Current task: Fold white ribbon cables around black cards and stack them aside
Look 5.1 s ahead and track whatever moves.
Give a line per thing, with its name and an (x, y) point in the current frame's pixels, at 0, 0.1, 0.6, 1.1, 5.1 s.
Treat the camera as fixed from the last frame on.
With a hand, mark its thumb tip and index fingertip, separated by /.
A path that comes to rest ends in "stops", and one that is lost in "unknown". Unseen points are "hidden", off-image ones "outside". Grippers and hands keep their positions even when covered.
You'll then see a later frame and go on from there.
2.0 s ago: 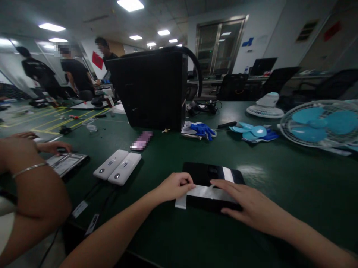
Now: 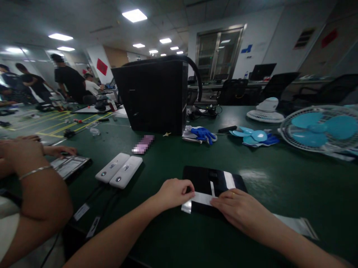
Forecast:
white flat ribbon cable: (211, 200) (211, 199) (220, 202) (229, 205) (254, 158)
glossy black card: (214, 188) (214, 188) (214, 188) (212, 189) (345, 179)
left hand: (195, 195)/(193, 193) (195, 194)/(193, 192) (190, 180)/(185, 187) (188, 181)/(184, 188) (186, 173)/(190, 175)
right hand: (224, 209)/(210, 204) (224, 210)/(209, 204) (226, 208)/(211, 193) (229, 219)/(217, 177) (274, 170)/(259, 158)

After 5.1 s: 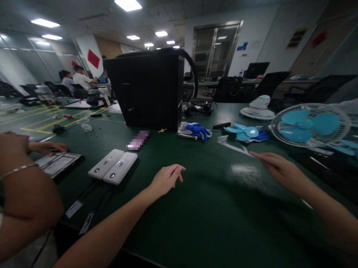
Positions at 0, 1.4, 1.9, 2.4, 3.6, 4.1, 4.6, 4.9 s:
white flat ribbon cable: (246, 153) (230, 200) (233, 216) (234, 217) (222, 203) (207, 192) stops
glossy black card: (327, 170) hidden (305, 167) (245, 160) (206, 178) stops
left hand: (181, 167)/(185, 170) (190, 198)/(194, 192) (192, 198)/(190, 199) (193, 201)/(189, 202) (191, 191)/(191, 191) (187, 181)/(190, 183) (189, 187)/(189, 185) (189, 187)/(190, 186)

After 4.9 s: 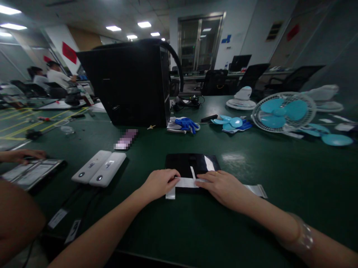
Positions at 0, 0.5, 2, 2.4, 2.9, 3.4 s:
white flat ribbon cable: (197, 183) (198, 184) (206, 184) stops
left hand: (179, 180)/(180, 179) (179, 181)/(178, 180) (172, 169)/(168, 175) stops
right hand: (207, 187)/(195, 183) (206, 188)/(194, 183) (205, 194)/(193, 174) (205, 195)/(193, 168) stops

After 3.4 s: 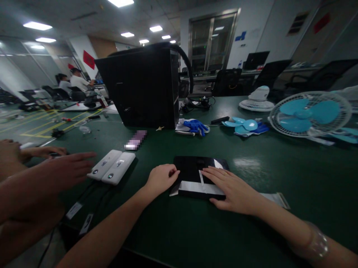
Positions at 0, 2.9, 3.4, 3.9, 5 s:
glossy black card: (201, 175) hidden hidden outside outside
left hand: (179, 172)/(176, 176) (177, 173)/(173, 178) (177, 173)/(173, 178) (178, 172)/(174, 178) (188, 186)/(186, 186)

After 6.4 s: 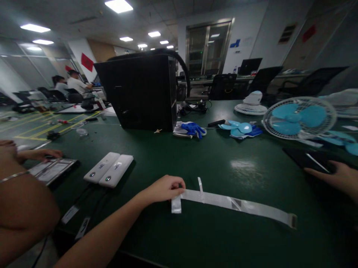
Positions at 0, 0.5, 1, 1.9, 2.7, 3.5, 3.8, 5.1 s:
white flat ribbon cable: (227, 202) (225, 202) (226, 219) (206, 189) stops
glossy black card: hidden hidden (208, 175) (201, 179) stops
left hand: (185, 192)/(185, 192) (185, 195)/(185, 196) (185, 200)/(185, 199) (184, 183)/(185, 183) (184, 187)/(183, 184) (184, 188)/(184, 185) (185, 187)/(184, 185) (186, 192)/(183, 184)

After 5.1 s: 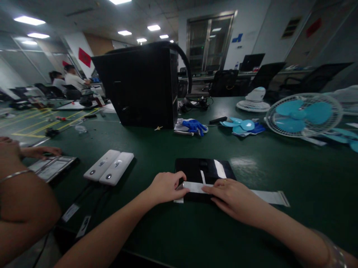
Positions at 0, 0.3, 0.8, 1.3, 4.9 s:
white flat ribbon cable: (208, 188) (209, 188) (207, 189) (218, 191) hidden
left hand: (188, 190)/(185, 183) (188, 190)/(185, 184) (188, 187)/(185, 183) (181, 174)/(177, 180) (184, 178)/(179, 183)
right hand: (216, 197)/(202, 188) (215, 197)/(204, 191) (215, 199)/(203, 192) (214, 204)/(202, 178) unknown

